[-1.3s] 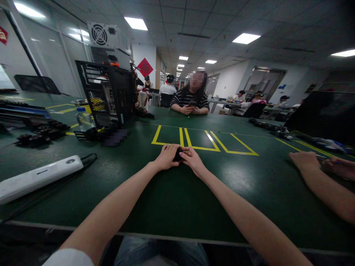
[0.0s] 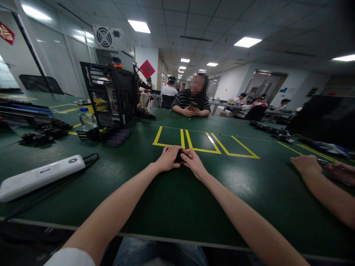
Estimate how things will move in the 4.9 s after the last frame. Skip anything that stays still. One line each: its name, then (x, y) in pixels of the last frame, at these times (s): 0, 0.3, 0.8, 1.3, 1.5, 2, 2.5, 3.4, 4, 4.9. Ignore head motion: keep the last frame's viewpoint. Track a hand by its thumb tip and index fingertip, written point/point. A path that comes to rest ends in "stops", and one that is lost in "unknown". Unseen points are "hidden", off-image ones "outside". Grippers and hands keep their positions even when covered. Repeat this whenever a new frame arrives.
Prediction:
small black computer mouse: (179, 156) (179, 156) (179, 156) (178, 155) (178, 158) (183, 182) (111, 191) (81, 188) (78, 190) (179, 155)
left hand: (179, 164)/(183, 150) (180, 164)/(183, 150) (180, 162)/(181, 149) (180, 160)/(178, 147) (180, 164)/(180, 150) (189, 199)/(194, 182) (120, 193)/(121, 184) (88, 190)/(93, 176) (87, 190)/(95, 178) (182, 162)/(182, 153)
right hand: (183, 156)/(183, 152) (183, 156)/(182, 151) (182, 161)/(184, 156) (182, 163)/(183, 156) (184, 167)/(185, 155) (189, 192)/(179, 164) (186, 176)/(181, 166) (188, 171)/(184, 166) (187, 171)/(184, 166) (183, 157)/(181, 154)

